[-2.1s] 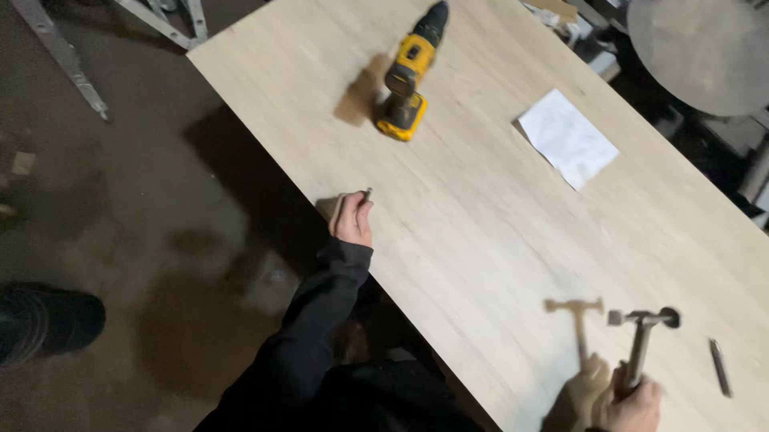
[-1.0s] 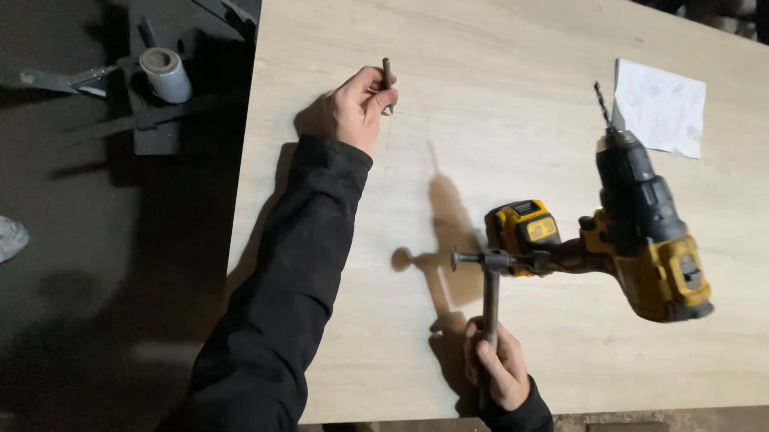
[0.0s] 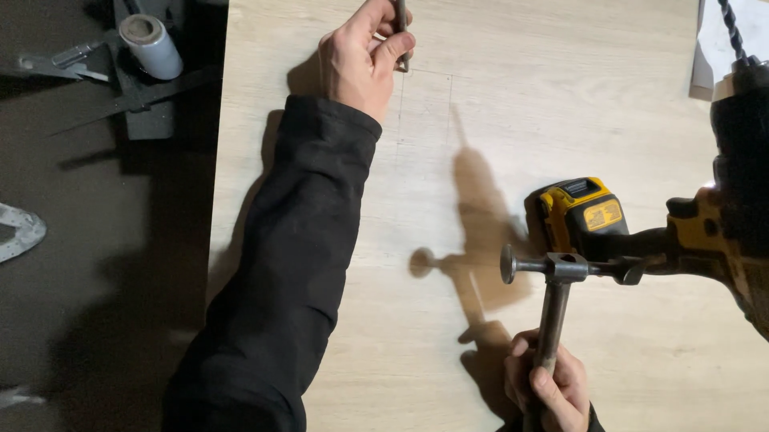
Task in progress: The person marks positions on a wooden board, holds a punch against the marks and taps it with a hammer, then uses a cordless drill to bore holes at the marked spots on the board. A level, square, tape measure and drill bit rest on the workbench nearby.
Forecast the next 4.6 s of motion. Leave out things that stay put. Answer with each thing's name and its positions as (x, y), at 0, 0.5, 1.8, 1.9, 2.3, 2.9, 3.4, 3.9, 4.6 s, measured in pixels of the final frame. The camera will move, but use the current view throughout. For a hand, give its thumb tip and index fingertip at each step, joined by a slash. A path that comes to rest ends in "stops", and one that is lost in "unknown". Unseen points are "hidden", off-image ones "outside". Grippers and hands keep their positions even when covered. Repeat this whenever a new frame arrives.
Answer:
metal hammer: (554, 312) (555, 314) (555, 313) (550, 293) (555, 87) (609, 83) (557, 169) (554, 176) (543, 175)
short steel punch: (401, 29) (403, 39) (417, 54) (420, 50) (428, 45) (440, 42) (448, 52) (468, 66) (471, 66)
left hand: (409, 33)/(401, 21) (411, 41)/(404, 31) (423, 48)/(413, 45) (421, 53)/(416, 35) (423, 63)/(421, 37) (437, 58)/(432, 41) (453, 48)/(446, 46) (475, 65)/(470, 61) (475, 67)/(466, 65)
right hand: (543, 375)/(516, 348) (544, 377)/(517, 350) (541, 372)/(517, 337) (532, 349)/(518, 314) (532, 170)/(568, 100) (557, 150)/(610, 68) (540, 223)/(555, 176) (544, 220)/(545, 179) (531, 229)/(546, 180)

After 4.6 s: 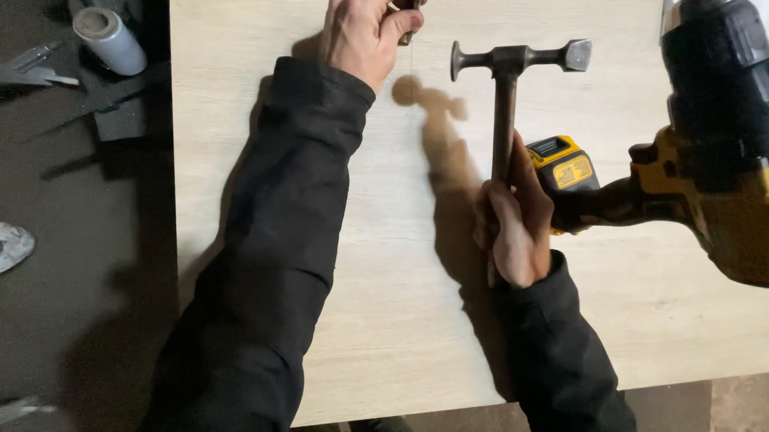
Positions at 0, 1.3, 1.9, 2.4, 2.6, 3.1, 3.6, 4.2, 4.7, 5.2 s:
metal hammer: (503, 126) (537, 291) (533, 302) (547, 309) (545, 310) (549, 315) (579, 269) (533, 196) (524, 153) (495, 131)
short steel punch: (415, 12) (395, 55) (419, 69) (419, 80) (417, 78) (416, 83) (421, 87) (417, 88) (425, 89) (419, 94)
left hand: (419, 12)/(409, 11) (404, 56)/(400, 55) (428, 75)/(423, 70) (428, 84)/(424, 80) (425, 85)/(421, 78) (424, 90)/(419, 83) (421, 93)/(419, 89) (417, 94)/(413, 89) (423, 101)/(422, 90) (419, 108)/(418, 96)
right hand: (496, 187)/(509, 131) (543, 358)/(545, 305) (536, 358)/(535, 312) (556, 363)/(552, 317) (554, 364)/(550, 318) (558, 368)/(556, 322) (588, 346)/(609, 272) (539, 272)/(560, 195) (530, 235)/(551, 155) (505, 199)/(519, 130)

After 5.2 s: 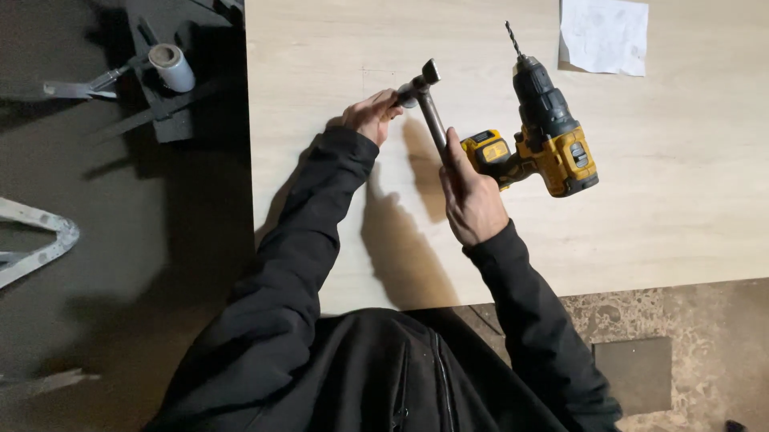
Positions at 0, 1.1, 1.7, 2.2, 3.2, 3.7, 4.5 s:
metal hammer: (437, 132) (458, 229) (458, 231) (458, 231) (455, 231) (455, 232) (449, 198)
short steel punch: (396, 102) (360, 107) (359, 107) (358, 108) (356, 109) (354, 107) (364, 107)
left hand: (397, 112)/(396, 104) (362, 108)/(361, 108) (362, 109)/(359, 109) (361, 110)/(359, 110) (358, 110)/(356, 110) (358, 110)/(355, 109) (364, 113)/(361, 106)
right hand: (442, 177)/(452, 133) (458, 270)/(470, 234) (459, 271)/(471, 235) (459, 272)/(471, 235) (457, 272)/(468, 235) (457, 273)/(467, 235) (452, 245)/(464, 200)

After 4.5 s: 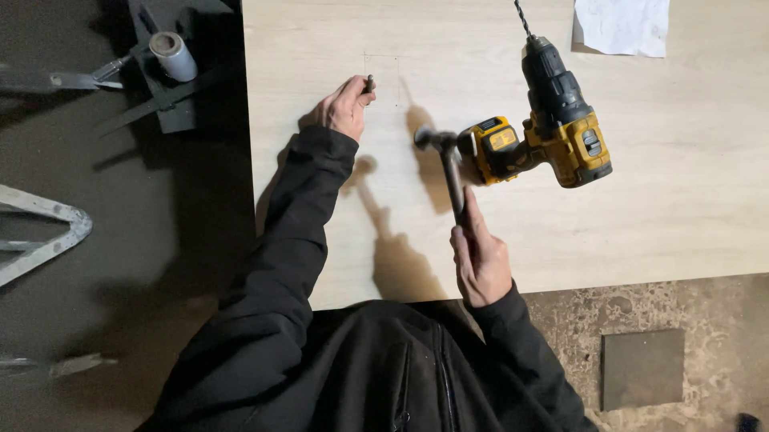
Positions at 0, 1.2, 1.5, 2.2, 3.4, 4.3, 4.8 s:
metal hammer: (454, 184) (466, 288) (503, 308) (624, 399) outside outside outside
short steel punch: (369, 86) (312, 106) (408, 206) (698, 187) outside outside outside
left hand: (369, 92)/(366, 85) (325, 110)/(321, 111) (415, 202)/(414, 199) (696, 192)/(696, 189) outside outside outside
right hand: (456, 232)/(469, 186) (469, 320)/(480, 291) (498, 340)/(509, 318) (609, 417)/(606, 399) outside outside outside

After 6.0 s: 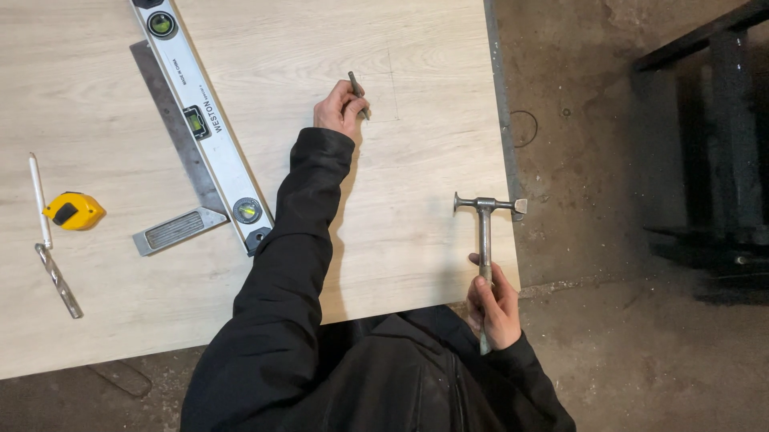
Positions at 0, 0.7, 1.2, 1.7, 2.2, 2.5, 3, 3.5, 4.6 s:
metal hammer: (485, 246) (483, 244) (483, 244) (454, 160) (420, 120) (498, 195) (504, 241) (499, 240) (496, 241)
short steel punch: (358, 94) (359, 93) (359, 91) (367, 93) (367, 104) (352, 94) (371, 92) stops
left hand: (360, 99)/(360, 95) (360, 96)/(360, 94) (361, 96)/(361, 93) (360, 104)/(365, 96) (361, 104)/(365, 94) (354, 97)/(357, 96) (372, 95)/(372, 95) stops
right hand: (478, 278)/(471, 258) (477, 279)/(470, 258) (476, 278)/(469, 257) (462, 205)/(472, 167) (424, 162)/(430, 120) (491, 236)/(492, 208) (497, 277)/(496, 258) stops

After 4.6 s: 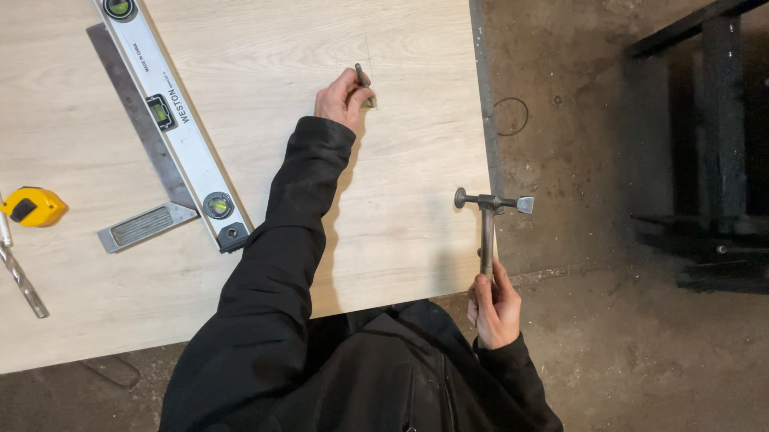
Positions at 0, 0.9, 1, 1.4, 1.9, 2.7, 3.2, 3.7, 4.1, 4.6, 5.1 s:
metal hammer: (487, 240) (419, 86) (412, 108) (465, 202) (477, 230) (472, 229) (470, 227) (463, 208) (402, 51) (449, 106) (470, 204)
short steel punch: (364, 83) (376, 85) (374, 83) (346, 51) (348, 46) (350, 45) (350, 42) (352, 41) (361, 43) (327, 39) (320, 48)
left hand: (366, 87)/(365, 87) (371, 94)/(370, 89) (371, 96)/(371, 90) (348, 56)/(349, 54) (350, 50)/(350, 49) (352, 47)/(351, 48) (351, 46)/(351, 47) (354, 48)/(351, 47) (354, 53)/(356, 45) (331, 50)/(330, 45) (323, 53)/(323, 52)
right hand: (481, 277)/(482, 254) (425, 147)/(442, 99) (422, 152)/(435, 110) (458, 245)/(471, 215) (470, 269)/(480, 244) (466, 267)/(478, 242) (463, 265)/(476, 241) (460, 248)/(471, 220) (414, 105)/(429, 56) (447, 157)/(464, 116) (463, 243)/(477, 218)

